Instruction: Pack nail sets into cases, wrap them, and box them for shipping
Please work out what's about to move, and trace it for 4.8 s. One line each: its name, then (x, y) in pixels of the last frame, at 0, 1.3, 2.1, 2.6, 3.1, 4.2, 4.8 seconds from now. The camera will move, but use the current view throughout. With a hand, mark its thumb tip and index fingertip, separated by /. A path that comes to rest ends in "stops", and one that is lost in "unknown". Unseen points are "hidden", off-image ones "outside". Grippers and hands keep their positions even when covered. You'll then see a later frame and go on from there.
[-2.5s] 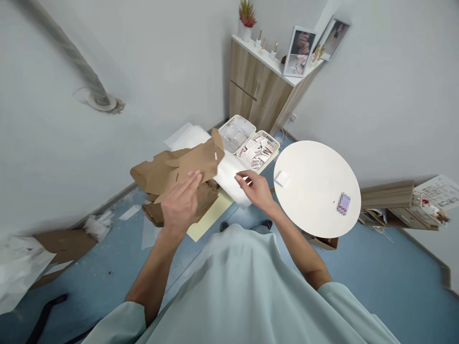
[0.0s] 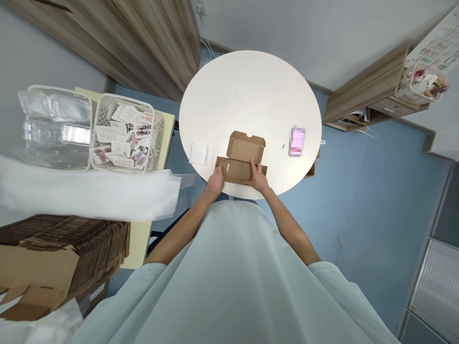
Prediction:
white foam-wrapped nail case: (199, 153) (199, 153) (199, 153) (199, 153) (199, 153) (200, 155) (217, 164)
left hand: (221, 178)/(223, 166) (229, 170)/(227, 167) (226, 171)/(227, 171) (229, 171)/(230, 169) (230, 172)/(232, 170) (199, 158)/(190, 153) (211, 163)/(203, 161)
right hand: (240, 185)/(251, 157) (244, 183)/(248, 159) (255, 175)/(260, 161) (261, 175)/(261, 177) (258, 171)/(259, 174) (260, 174)/(258, 180) (251, 172)/(250, 176)

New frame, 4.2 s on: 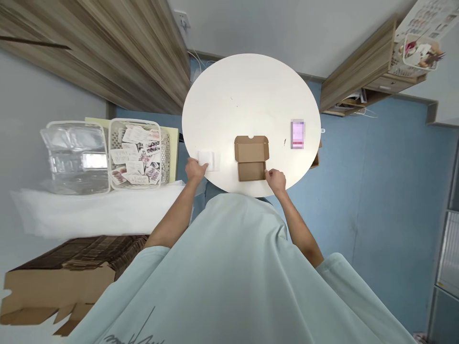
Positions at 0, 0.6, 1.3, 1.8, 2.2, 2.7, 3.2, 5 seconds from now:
white foam-wrapped nail case: (208, 161) (226, 166) (263, 173) (262, 173) (266, 175) (278, 174) (278, 174) hidden
left hand: (207, 164)/(198, 160) (219, 167)/(211, 166) (249, 170)/(244, 167) (246, 172)/(244, 167) (246, 170)/(244, 165) (243, 152)/(237, 146) (244, 148)/(233, 134) (248, 180)/(249, 172)
right hand: (266, 170)/(266, 177) (259, 170)/(258, 173) stops

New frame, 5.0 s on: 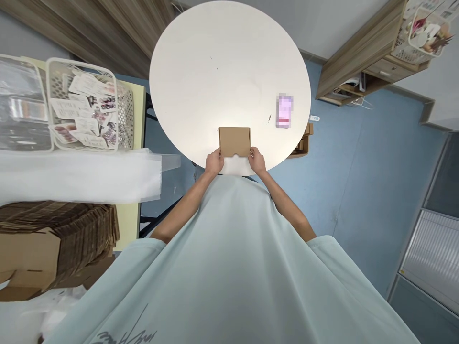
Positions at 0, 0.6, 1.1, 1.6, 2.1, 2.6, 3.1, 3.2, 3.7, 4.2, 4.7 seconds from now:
brown cardboard mailer box: (235, 142) (235, 139) (236, 136) (239, 146) (238, 146) (239, 146) (239, 155) (239, 158) (242, 158) (254, 167) (285, 192)
left hand: (224, 157)/(227, 150) (222, 157)/(226, 146) (222, 151)/(224, 142) (223, 144)/(220, 142) (226, 147)/(223, 143) (227, 147)/(225, 141) (229, 165)/(225, 158) (230, 167)/(226, 164) (232, 164)/(227, 164) (241, 177)/(236, 173) (274, 199)/(267, 197)
right hand: (251, 156)/(247, 148) (249, 150)/(248, 146) (247, 144)/(248, 141) (253, 144)/(251, 150) (252, 146)/(253, 141) (251, 144)/(252, 142) (251, 164)/(252, 160) (251, 166)/(252, 164) (254, 164)/(254, 164) (271, 178)/(270, 173) (303, 205)/(300, 196)

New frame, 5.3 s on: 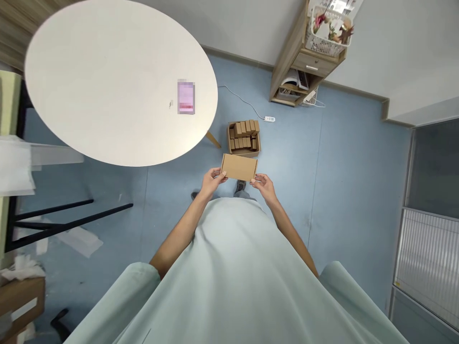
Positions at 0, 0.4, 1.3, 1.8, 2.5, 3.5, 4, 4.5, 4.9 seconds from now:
brown cardboard mailer box: (239, 167) (242, 158) (237, 128) (234, 130) (232, 129) (232, 128) (232, 128) hidden hidden
left hand: (228, 171)/(222, 169) (233, 160)/(229, 161) (239, 128)/(236, 126) (236, 129)/(232, 129) unknown
right hand: (250, 180)/(255, 176) (253, 167)/(257, 166) (237, 133)/(239, 132) (235, 133)/(235, 133) (233, 133)/(232, 135) (252, 111)/(251, 112) (217, 128)/(217, 126) (108, 168)/(120, 163) (5, 169)/(32, 166)

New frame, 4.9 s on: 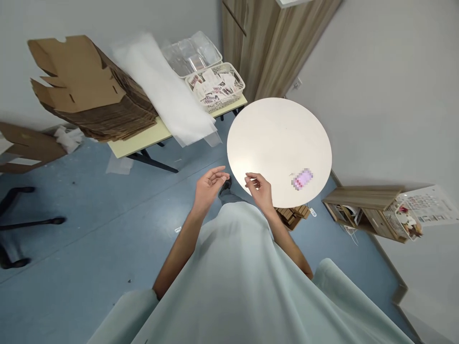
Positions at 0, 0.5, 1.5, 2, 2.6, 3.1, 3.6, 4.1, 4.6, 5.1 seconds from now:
card of pink press-on nails: hidden hidden (214, 98) (206, 93) (244, 111) (253, 112) (247, 108) (241, 107) (240, 103) (240, 103)
left hand: (227, 176)/(225, 168) (200, 119)/(200, 119) (211, 112)/(215, 107) (209, 100)/(213, 87) (237, 111)/(246, 100) (248, 122)/(262, 107) (242, 120)/(254, 107) (235, 118)/(249, 99) (231, 113)/(246, 86) (235, 113)/(249, 100)
right hand: (246, 177)/(244, 176) (228, 126)/(227, 129) (211, 102)/(216, 111) (222, 100)/(224, 108) (249, 110)/(247, 126) (258, 114)/(249, 130) (248, 106)/(245, 121) (243, 107)/(241, 124) (244, 103)/(240, 122) (241, 105)/(236, 125)

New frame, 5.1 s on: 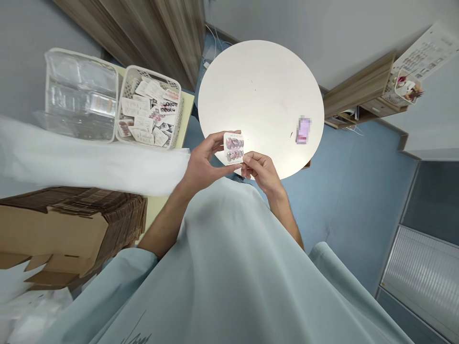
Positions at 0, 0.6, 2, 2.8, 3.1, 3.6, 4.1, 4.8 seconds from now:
card of pink press-on nails: (234, 148) (231, 146) (233, 148) (237, 148) (237, 147) (248, 148) (259, 145) (271, 147)
left hand: (245, 170)/(236, 134) (236, 162)/(231, 134) (242, 163)/(236, 134) (227, 143)/(222, 129) (227, 138)/(224, 137) (242, 151)/(239, 153) (259, 145)/(249, 147) (269, 137)/(256, 145)
right hand: (242, 155)/(243, 166) (239, 156)/(245, 162) (243, 153)/(244, 160) (244, 153)/(248, 161) (244, 151)/(247, 160) (255, 145)/(253, 144) (266, 144)/(262, 146) (282, 147)/(276, 152)

